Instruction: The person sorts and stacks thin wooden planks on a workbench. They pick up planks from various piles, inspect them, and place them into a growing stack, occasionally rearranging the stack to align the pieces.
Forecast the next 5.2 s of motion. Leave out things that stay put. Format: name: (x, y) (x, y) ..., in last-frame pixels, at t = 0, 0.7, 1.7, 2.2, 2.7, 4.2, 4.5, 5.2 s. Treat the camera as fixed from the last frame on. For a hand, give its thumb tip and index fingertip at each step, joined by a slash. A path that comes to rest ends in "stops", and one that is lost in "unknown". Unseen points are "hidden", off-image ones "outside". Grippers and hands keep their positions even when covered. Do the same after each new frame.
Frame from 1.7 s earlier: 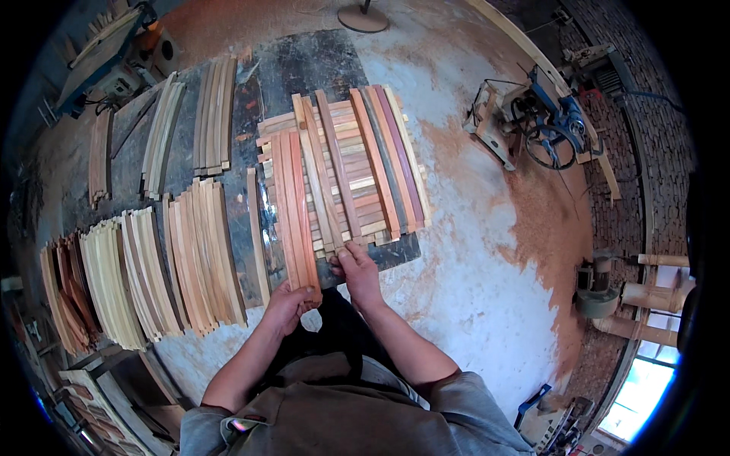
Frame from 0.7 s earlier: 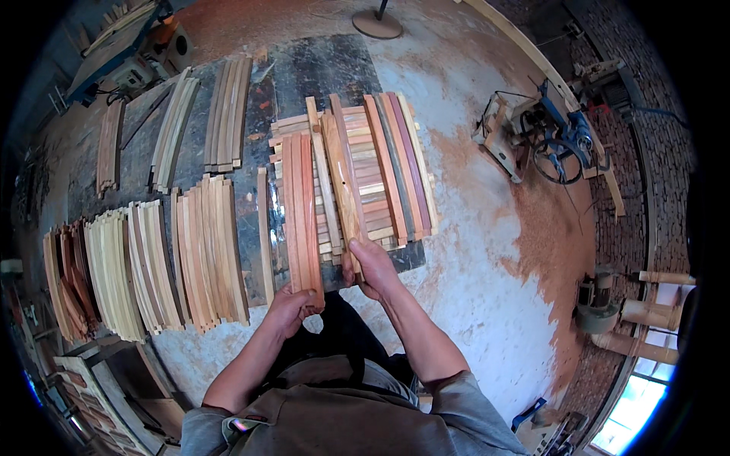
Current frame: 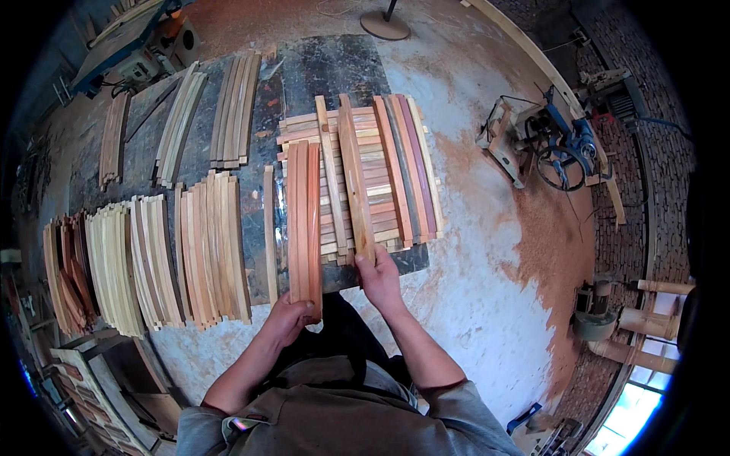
bundle of reddish-orange planks: (305, 226) (292, 231) (187, 247) (55, 295) (49, 301) (63, 294) stops
tan plank with knots: (356, 186) (340, 174) (342, 180) (342, 180) (342, 180) (342, 180) (342, 180) (337, 184)
brown plank with a small hole: (352, 142) (352, 142) (352, 142) (352, 142) (352, 142) (357, 173) (360, 179) (363, 179)
left hand: (312, 304)/(314, 289) (313, 306)/(314, 296) (297, 291)/(256, 262) (131, 320)/(108, 307) (82, 329)/(68, 324) (333, 268)/(319, 244) (344, 252)/(328, 242) (339, 256)/(338, 245)
right hand: (359, 256)/(359, 253) (347, 242)/(361, 237) (289, 243)/(279, 237) (250, 245)/(254, 234) (258, 252)/(259, 250) (368, 243)/(372, 229) (369, 250)/(368, 240) (359, 258)/(364, 243)

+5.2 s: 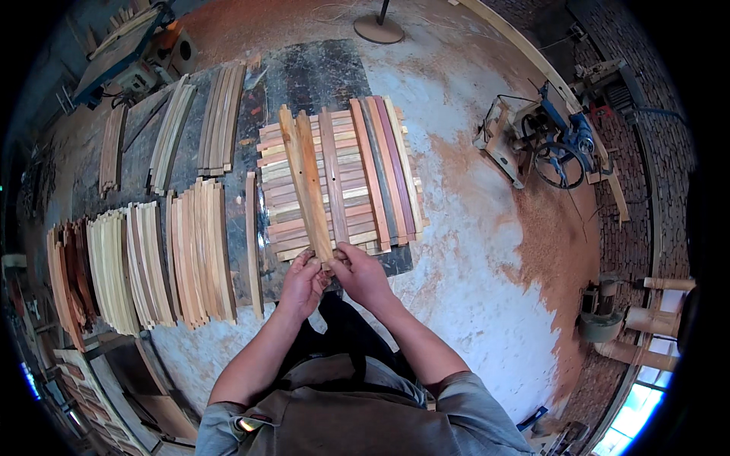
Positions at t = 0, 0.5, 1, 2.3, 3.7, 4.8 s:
long light tan plank: (300, 185) (304, 175) (301, 203) (301, 211) stops
tan plank with knots: (314, 188) (322, 184) (316, 201) (309, 211) stops
salmon-orange plank: (372, 173) (372, 173) (372, 173) (364, 191) (228, 267) (85, 328)
purple plank: (398, 163) (398, 163) (398, 163) (398, 163) (403, 168) (354, 175)
left hand: (318, 259)/(318, 248) (321, 242)/(322, 244) (303, 269)/(310, 274) (314, 279)/(317, 279) (249, 303)/(248, 301) (142, 341)/(132, 325)
right hand: (336, 261)/(341, 246) (334, 249)/(330, 239) (330, 268)/(320, 258) (379, 253)/(373, 256) (420, 239)/(419, 240) (357, 235)/(355, 230)

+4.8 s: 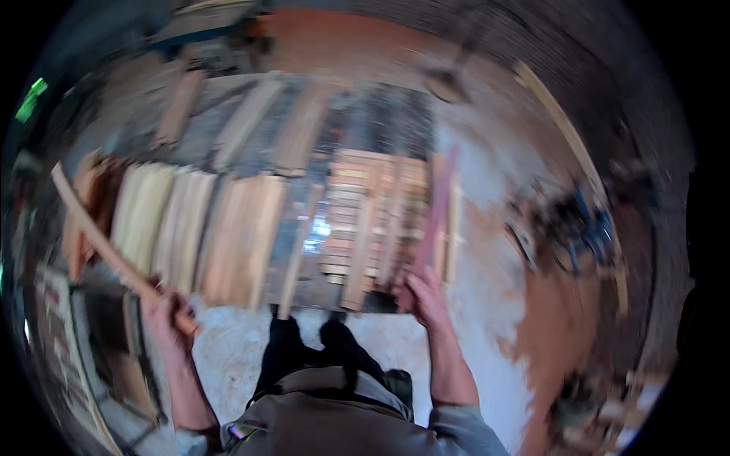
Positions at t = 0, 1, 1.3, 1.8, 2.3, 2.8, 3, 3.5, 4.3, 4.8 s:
salmon-orange plank: (108, 253) (79, 197) (75, 192) (77, 205) stops
purple plank: (433, 222) (300, 224) (244, 217) (154, 203) (118, 273) (111, 293) (113, 289) (117, 266) hidden hidden
left hand: (172, 294)/(163, 274) (77, 229)/(75, 231) (75, 219)/(71, 218) (182, 267)/(189, 260) (133, 318)/(133, 309) (126, 328)/(131, 327) (125, 320)/(130, 322) (123, 283)/(128, 287) (127, 280)/(129, 280) (78, 323)/(76, 294)
right hand: (411, 272)/(409, 268) (312, 284)/(312, 282) (262, 276)/(264, 274) (171, 270)/(176, 246) (222, 294)/(225, 268) (227, 302)/(231, 286) (230, 305)/(234, 292) (247, 307)/(249, 296) (260, 314)/(266, 303) (350, 299)/(355, 291)

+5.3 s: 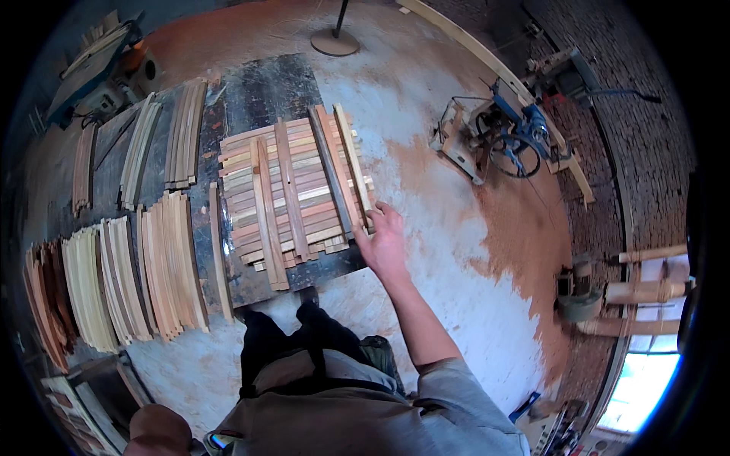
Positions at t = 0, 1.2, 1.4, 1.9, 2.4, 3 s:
dark grey plank: (332, 171) (332, 171) (300, 162) (305, 168) (265, 201) (120, 187)
right hand: (355, 228)/(366, 212) (324, 203)/(341, 176) (318, 200)/(320, 178) (320, 194)/(322, 183) (278, 233)/(270, 215) (312, 249)/(311, 238)

